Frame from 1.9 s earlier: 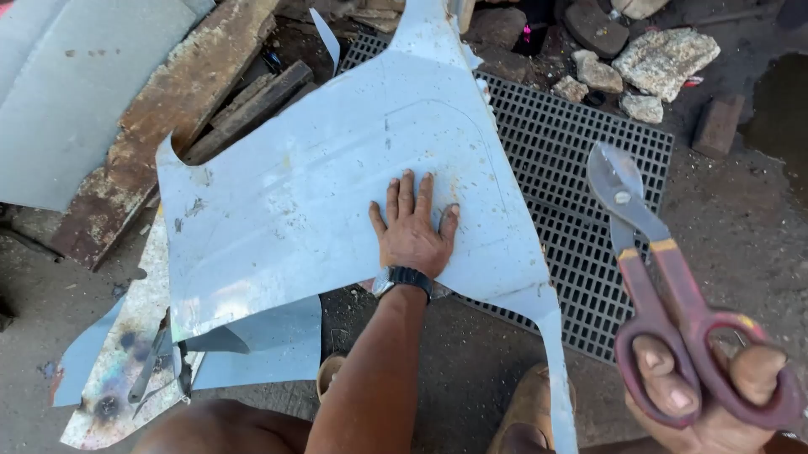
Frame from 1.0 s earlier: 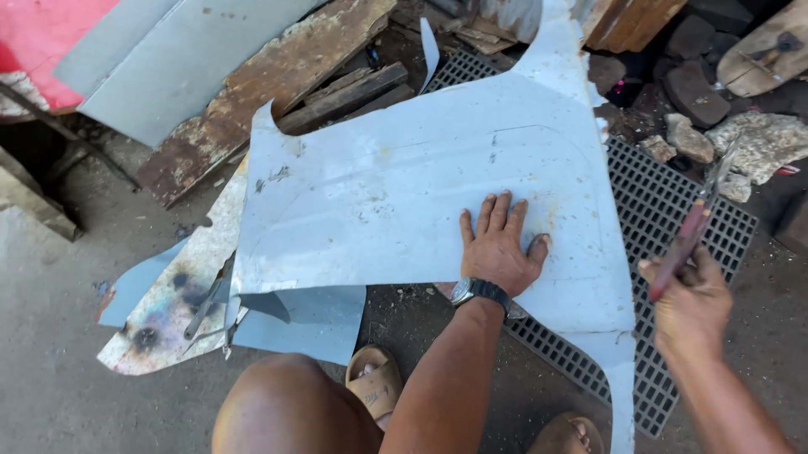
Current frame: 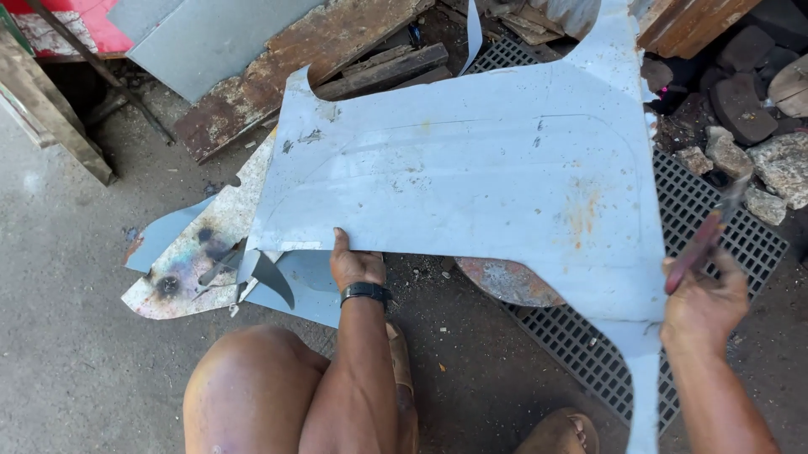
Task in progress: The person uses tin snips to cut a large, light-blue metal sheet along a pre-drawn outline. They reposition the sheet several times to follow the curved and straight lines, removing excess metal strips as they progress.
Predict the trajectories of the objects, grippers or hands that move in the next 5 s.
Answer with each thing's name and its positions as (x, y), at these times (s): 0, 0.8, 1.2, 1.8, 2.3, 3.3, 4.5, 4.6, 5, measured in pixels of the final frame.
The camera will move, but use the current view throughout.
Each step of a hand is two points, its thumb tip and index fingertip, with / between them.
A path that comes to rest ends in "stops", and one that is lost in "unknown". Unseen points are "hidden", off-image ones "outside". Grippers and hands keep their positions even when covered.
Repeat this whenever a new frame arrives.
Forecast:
large light-blue metal sheet: (467, 170) (517, 147) (503, 158) (488, 159) (494, 170) (486, 180) (492, 187) (497, 183) (497, 179)
red-handled tin snips: (704, 233) (554, 223) (551, 230) (558, 232) (599, 244) (582, 225) (582, 225) (582, 225) (603, 217)
left hand: (337, 228)/(346, 223) (444, 226)/(406, 249) (443, 276)/(451, 287) (325, 261)/(318, 262) (367, 277)/(361, 280) (388, 288)/(375, 286) (408, 289)/(403, 279) (403, 291)/(395, 274) (392, 291)/(384, 282)
right hand: (668, 262)/(695, 242) (562, 271)/(584, 224) (567, 278)/(589, 236) (575, 271)/(596, 231) (605, 286)/(633, 241) (444, 351)/(454, 331) (425, 391)/(433, 352) (473, 363)/(477, 324) (608, 271)/(637, 247)

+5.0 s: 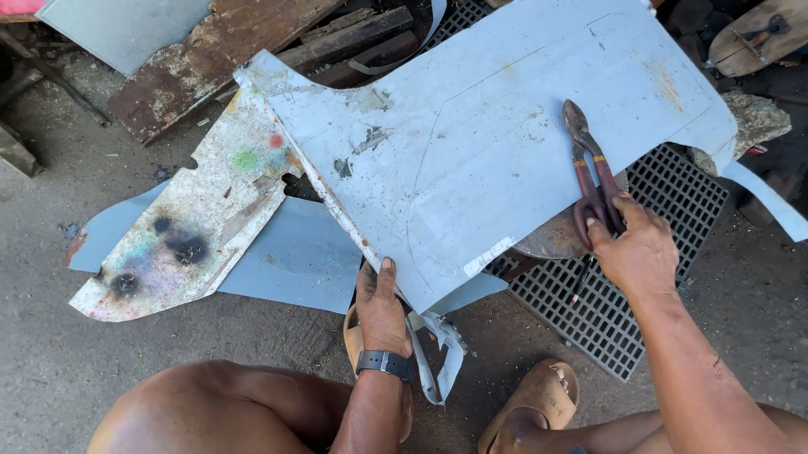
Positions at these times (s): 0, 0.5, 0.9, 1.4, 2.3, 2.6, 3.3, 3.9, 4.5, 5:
large light-blue metal sheet: (486, 139) (488, 149) (491, 137) (497, 125) (488, 132) stops
red-handled tin snips: (591, 170) (612, 195) (551, 371) (493, 364) (480, 352) (473, 347) (475, 338) (461, 327) stops
left hand: (386, 263)/(373, 256) (410, 293)/(403, 272) (403, 277)/(373, 246) (407, 260)/(377, 230) (414, 261)/(383, 227) (411, 263)/(376, 236) (418, 265)/(382, 228) stops
right hand: (591, 225)/(617, 200) (592, 237)/(617, 205) (554, 427)/(542, 394) (527, 433)/(482, 374) (546, 410)/(493, 359) (518, 407)/(484, 353) (543, 384)/(505, 350) (524, 387)/(480, 336) (514, 380)/(486, 338) (508, 373)/(484, 333)

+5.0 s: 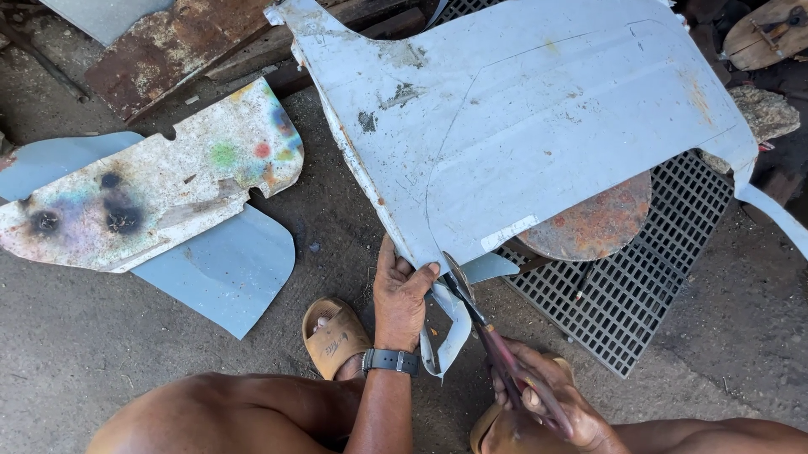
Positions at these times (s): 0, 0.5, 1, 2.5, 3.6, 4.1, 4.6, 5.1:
left hand: (434, 265)/(399, 225) (433, 265)/(399, 225) (434, 265)/(398, 225) (452, 260)/(409, 226) (422, 247)/(403, 223) stops
right hand: (529, 382)/(498, 336) (526, 381)/(496, 333) (517, 385)/(486, 337) (509, 387)/(488, 344) (513, 384)/(496, 353) (513, 387)/(497, 350) (535, 399)/(499, 355) (500, 384)/(488, 344)

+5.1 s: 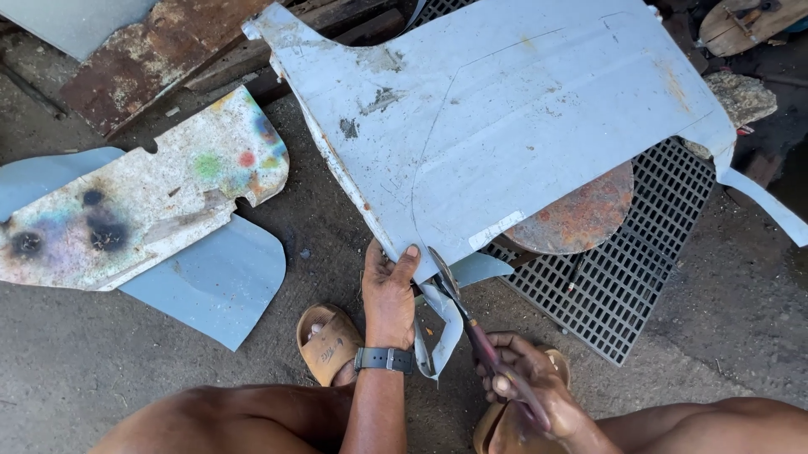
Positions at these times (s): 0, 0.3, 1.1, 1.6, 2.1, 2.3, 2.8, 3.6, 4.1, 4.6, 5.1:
left hand: (412, 250)/(395, 227) (413, 250)/(392, 227) (414, 252)/(390, 230) (412, 249)/(393, 229) (405, 246)/(374, 243) (411, 251)/(375, 246) (416, 253)/(378, 245) (449, 262)/(409, 235) (396, 246)/(381, 244) stops
right hand: (496, 383)/(484, 344) (492, 382)/(487, 347) (502, 376)/(492, 339) (505, 381)/(486, 347) (500, 381)/(489, 346) (526, 370)/(487, 343) (500, 380)/(492, 346) (504, 377)/(488, 341) (505, 378)/(493, 344) (507, 373)/(487, 345) (522, 356)/(494, 350)

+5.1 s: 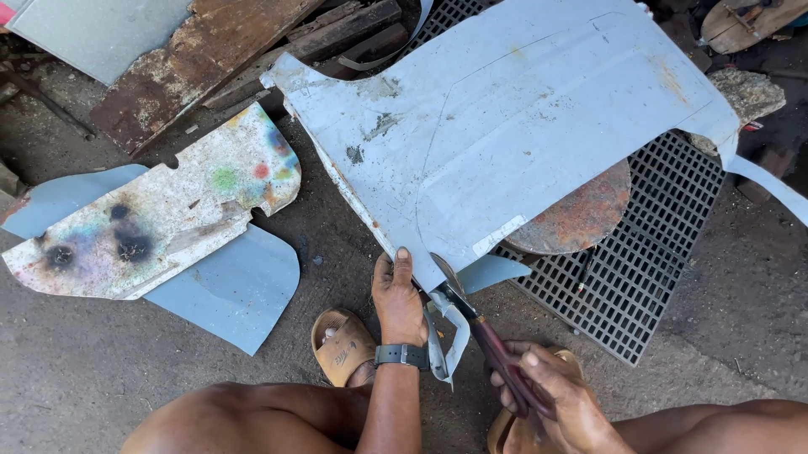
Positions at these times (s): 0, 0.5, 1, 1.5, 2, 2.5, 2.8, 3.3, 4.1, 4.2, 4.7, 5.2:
red-handled tin snips: (487, 335) (484, 332) (480, 332) (482, 332) (482, 336) (492, 343) (499, 348) (515, 377) (589, 289) (587, 285) (585, 307) (580, 312)
left hand: (401, 254)/(390, 248) (402, 248)/(383, 252) (402, 249)/(382, 250) (419, 261)/(409, 254) (424, 269)/(413, 265) (431, 281)/(422, 283) (427, 276)/(417, 289) (410, 271)/(407, 275) (464, 294)/(452, 309) (471, 299)/(460, 301) (479, 309)/(461, 325) (420, 263)/(388, 266)
right hand: (528, 351)/(502, 348) (509, 378)/(493, 345) (496, 375)/(494, 348) (504, 375)/(493, 344) (510, 377)/(488, 344) (524, 387)/(509, 350) (541, 394)/(520, 354) (547, 439)/(529, 387) (583, 310)/(587, 304) (576, 304)/(585, 298) (557, 306)/(558, 324) (733, 215)/(740, 203)

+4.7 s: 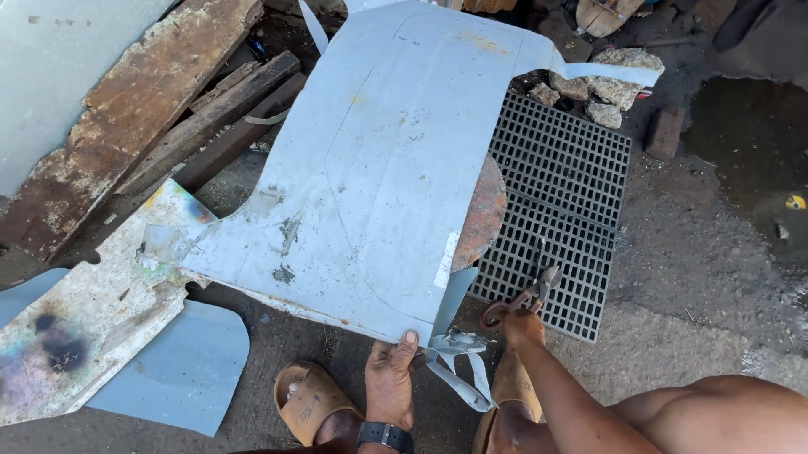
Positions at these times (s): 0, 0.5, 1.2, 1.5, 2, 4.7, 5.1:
large light-blue metal sheet: (379, 170) (378, 148) (400, 137) (402, 131) (403, 133) (411, 202) (400, 197)
left hand: (412, 334)/(399, 354) (335, 307)/(313, 315) (287, 287)/(273, 281) (279, 283)/(282, 270) (56, 246)/(29, 235) (373, 276)/(376, 270) (368, 275)/(367, 277)
right hand: (499, 307)/(506, 324) (604, 193)/(611, 179) (674, 178)/(715, 169) (667, 214)/(683, 237) (667, 244)/(677, 255) (738, 432)/(705, 392) (555, 224)/(550, 203)

